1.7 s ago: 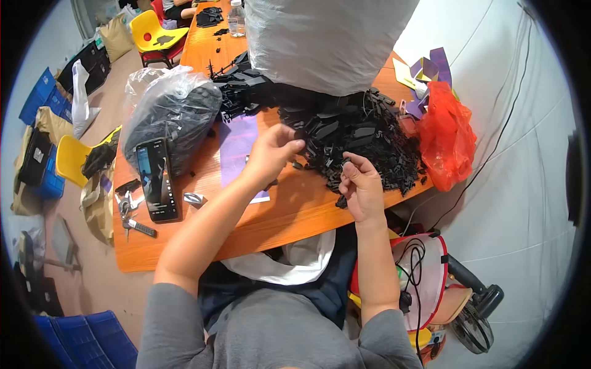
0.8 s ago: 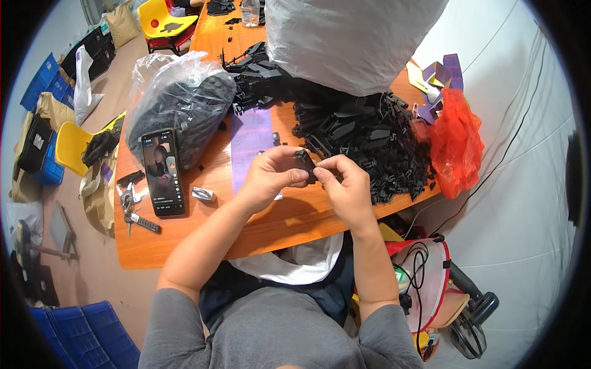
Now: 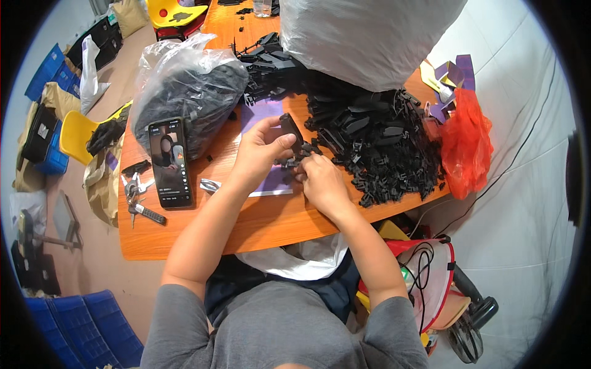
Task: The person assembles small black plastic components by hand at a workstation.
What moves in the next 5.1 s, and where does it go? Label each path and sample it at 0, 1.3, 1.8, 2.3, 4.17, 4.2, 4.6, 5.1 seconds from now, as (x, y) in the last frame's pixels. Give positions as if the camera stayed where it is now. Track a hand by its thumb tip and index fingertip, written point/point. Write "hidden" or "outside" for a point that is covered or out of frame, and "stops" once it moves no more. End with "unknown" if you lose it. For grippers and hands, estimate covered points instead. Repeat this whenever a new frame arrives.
black plastic shell: (291, 130) (324, 178) hidden hidden (260, 118) (261, 118) (283, 137) (301, 156)
black plastic shell: hidden hidden hidden (313, 107) (285, 118) (287, 118) (309, 142) (323, 154)
left hand: (291, 136)/(289, 122) (324, 188)/(329, 178) (328, 116)/(316, 109) (315, 116)/(305, 108) (286, 122)/(279, 104) (283, 119)/(275, 101) (304, 143)/(306, 129) (323, 168)/(325, 146)
right hand: (304, 174)/(302, 168) (329, 170)/(322, 157) (392, 154)/(388, 150) (360, 163)/(358, 158) (294, 172)/(293, 170) (292, 179)/(290, 175) (326, 139)/(326, 137) (328, 149)/(323, 132)

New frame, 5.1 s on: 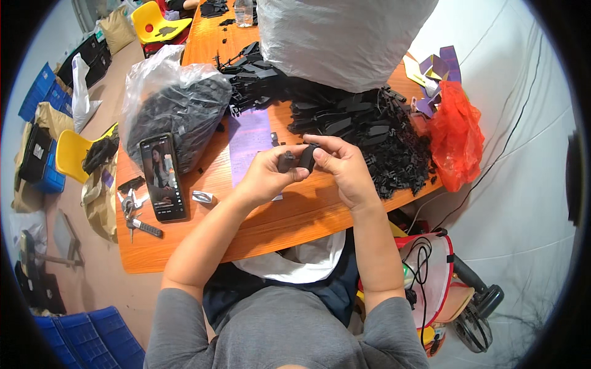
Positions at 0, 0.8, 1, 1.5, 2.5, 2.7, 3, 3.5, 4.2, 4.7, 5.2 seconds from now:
black plastic shell: (286, 162) (284, 165) (283, 166) (282, 167) (283, 159) (283, 161) (279, 150) (268, 153) (279, 153) (285, 165) (295, 163)
black plastic shell: hidden hidden hidden (305, 144) (306, 160) (305, 160) (301, 146) (287, 138) (300, 147) (308, 170) (314, 156)
left hand: (309, 172)/(309, 151) (309, 138)/(309, 125) (306, 144)/(314, 135) (301, 158)/(310, 140) (305, 167)/(303, 148) (305, 169)/(303, 149) (302, 156)/(298, 140) (282, 139)/(282, 128) (300, 161)/(299, 141) (306, 174)/(305, 163) (317, 173)/(314, 152)
right hand: (313, 154)/(307, 137) (327, 168)/(327, 168) (329, 167)/(331, 166) (338, 144)/(334, 144) (320, 167)/(323, 165) (318, 167)/(324, 165) (313, 155)/(315, 157) (312, 158)/(310, 152) (320, 145)/(315, 148) (311, 158)/(301, 147) (325, 147)/(317, 139)

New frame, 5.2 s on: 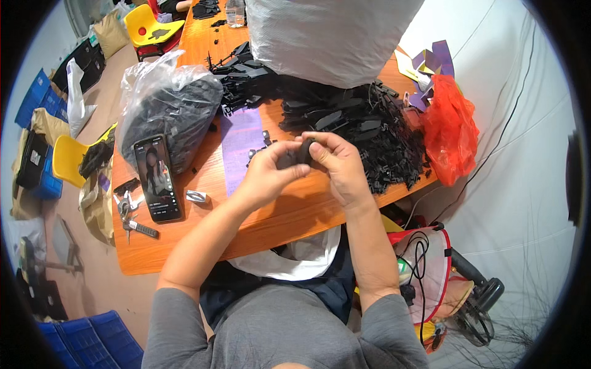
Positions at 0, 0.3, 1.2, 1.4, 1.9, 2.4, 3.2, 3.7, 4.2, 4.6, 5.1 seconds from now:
black plastic shell: (286, 161) (276, 107) (261, 155) (267, 157) (269, 154) (263, 148) (270, 158) (278, 170) (319, 260) hidden hidden
black plastic shell: hidden hidden (282, 134) (287, 143) (293, 148) (293, 144) (297, 159) (302, 176) hidden hidden hidden
black plastic shell: hidden hidden hidden hidden hidden hidden hidden (285, 141) (285, 141) (285, 141) (290, 125)
left hand: (308, 169)/(305, 149) (286, 116)/(279, 107) (274, 144)/(278, 134) (282, 156)/(282, 141) (287, 161)/(283, 134) (284, 159)/(283, 131) (289, 173)/(288, 146) (293, 188)/(296, 163) (305, 269)/(319, 253) (301, 268)/(303, 245) (282, 138)/(276, 126)
right hand: (315, 143)/(307, 135) (354, 148)/(351, 143) (326, 157)/(333, 156) (308, 151)/(309, 148) (304, 154)/(304, 153) (296, 157)/(295, 160) (313, 145)/(313, 147) (310, 166)/(299, 153) (356, 152)/(353, 144) (317, 164)/(317, 153) (329, 156)/(332, 151)

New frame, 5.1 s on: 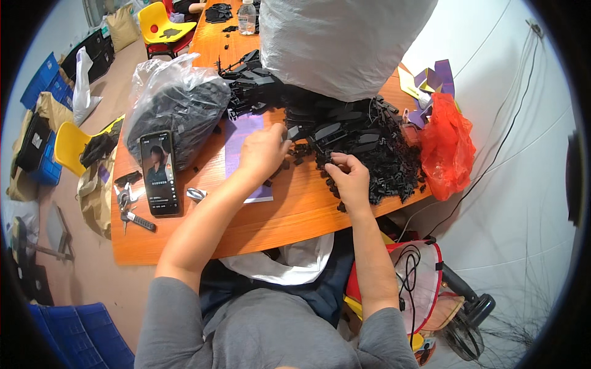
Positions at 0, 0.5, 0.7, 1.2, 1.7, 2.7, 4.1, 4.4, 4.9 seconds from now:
black plastic shell: (294, 133) (288, 154) (287, 157) (289, 159) (286, 155) (284, 152) hidden hidden (262, 167)
left hand: (285, 145)/(281, 133) (284, 164)/(290, 148) (289, 167)/(295, 148) (288, 164)/(297, 147) (289, 171)/(296, 146) (278, 150)/(286, 139) (294, 134)/(288, 128) (293, 129)/(290, 127) (280, 151)/(278, 145)
right hand: (329, 165)/(332, 161) (310, 167)/(314, 160) (304, 169)/(307, 163) (306, 170)/(308, 166) (297, 164)/(304, 164) (297, 143)/(295, 139) (301, 166)/(301, 165) (303, 169)/(303, 166) (304, 141)/(300, 134)

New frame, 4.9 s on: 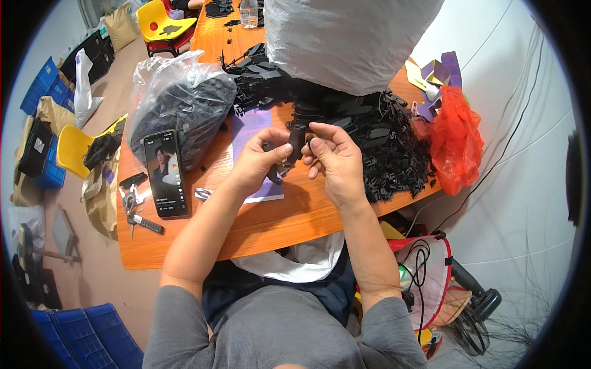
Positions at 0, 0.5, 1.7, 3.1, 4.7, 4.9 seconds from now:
black plastic shell: (272, 166) (274, 157) (279, 165) (276, 157) (281, 156) (266, 133)
black plastic shell: (297, 140) (305, 155) (310, 168) hidden hidden hidden
black plastic shell: hidden hidden hidden (300, 152) (302, 153) (277, 113)
left hand: (291, 149)/(288, 142) (298, 161)/(297, 153) (301, 172)/(302, 165) (298, 157)/(294, 138) (297, 159)/(298, 136) (276, 108)/(278, 98)
right hand: (316, 138)/(311, 131) (319, 143)/(311, 132) (317, 157)/(309, 145) (318, 157)/(318, 151) (311, 162)/(316, 161) (298, 165)/(308, 157)

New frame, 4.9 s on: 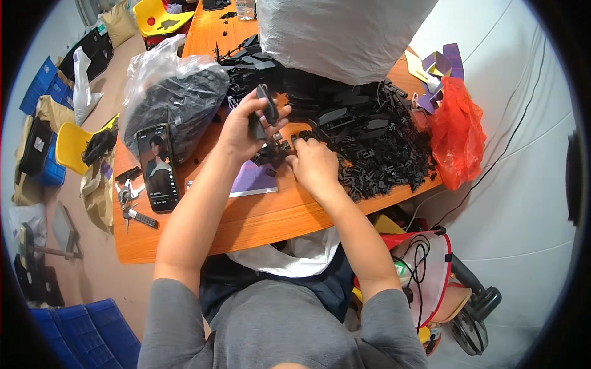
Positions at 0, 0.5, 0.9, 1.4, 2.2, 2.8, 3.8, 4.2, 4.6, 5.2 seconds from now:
black plastic shell: (257, 125) (261, 145) (266, 164) (260, 165) (267, 167) (251, 153) (272, 145) (269, 178) (273, 187) hidden
black plastic shell: hidden hidden (294, 149) (290, 133) (285, 135) (264, 119) (290, 144) (297, 159) (299, 163) hidden
left hand: (266, 99)/(269, 89) (287, 114)/(286, 102) (287, 141)/(296, 135) (277, 141)/(287, 134) (284, 145)/(283, 129) (266, 123)/(262, 117) (289, 149)/(291, 135) (295, 166)/(299, 151) (295, 168)/(305, 152) (299, 270)/(297, 247)
right hand: (291, 157)/(301, 148) (325, 152)/(327, 140) (316, 138)/(318, 130) (309, 148)/(311, 141) (303, 153)/(303, 146) (289, 154)/(289, 151) (306, 129)/(305, 126) (298, 147)/(290, 134) (306, 139)/(294, 135) (323, 158)/(322, 153)

